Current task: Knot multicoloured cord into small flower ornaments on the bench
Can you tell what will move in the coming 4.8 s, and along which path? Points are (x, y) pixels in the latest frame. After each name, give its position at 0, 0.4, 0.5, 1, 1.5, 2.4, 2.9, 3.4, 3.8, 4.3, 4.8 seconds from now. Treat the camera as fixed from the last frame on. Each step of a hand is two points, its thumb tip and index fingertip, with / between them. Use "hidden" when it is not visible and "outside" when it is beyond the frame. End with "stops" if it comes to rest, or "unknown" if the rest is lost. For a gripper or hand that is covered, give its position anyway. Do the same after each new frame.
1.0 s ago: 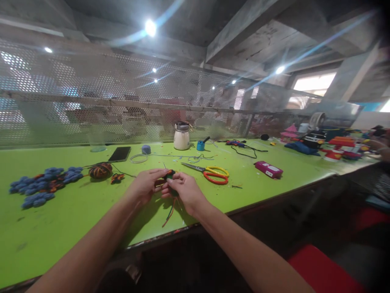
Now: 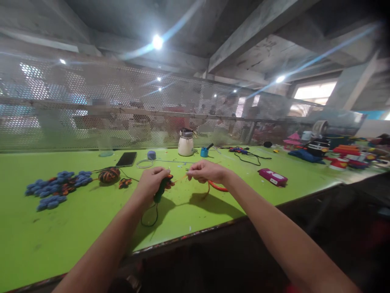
multicoloured cord flower piece: (168, 181) (171, 187) (172, 185) (169, 182) (174, 177) (178, 181) (178, 181) (178, 185) (177, 192) (179, 193) (172, 183)
green-handled crochet hook: (160, 194) (162, 199) (162, 198) (164, 193) (175, 190) (185, 194) (189, 200) (192, 203) (199, 209) (197, 203) (231, 191)
left hand: (174, 171)/(171, 177) (181, 176)/(178, 183) (180, 175)/(177, 181) (175, 171)/(173, 176) (176, 172)/(178, 172) (176, 171)/(177, 174) (175, 169)/(176, 173) (178, 171)/(178, 177) (179, 173)/(178, 177) (180, 176)/(179, 179) (173, 170)/(171, 174)
right hand: (185, 174)/(190, 181) (171, 169)/(180, 170) (174, 169)/(181, 170) (170, 184)/(174, 187) (170, 184)/(172, 194) (183, 195)/(191, 205) (185, 197)/(191, 211) (188, 201)/(192, 217) (193, 204)/(197, 222) (193, 203)/(193, 215) (224, 185)/(215, 197)

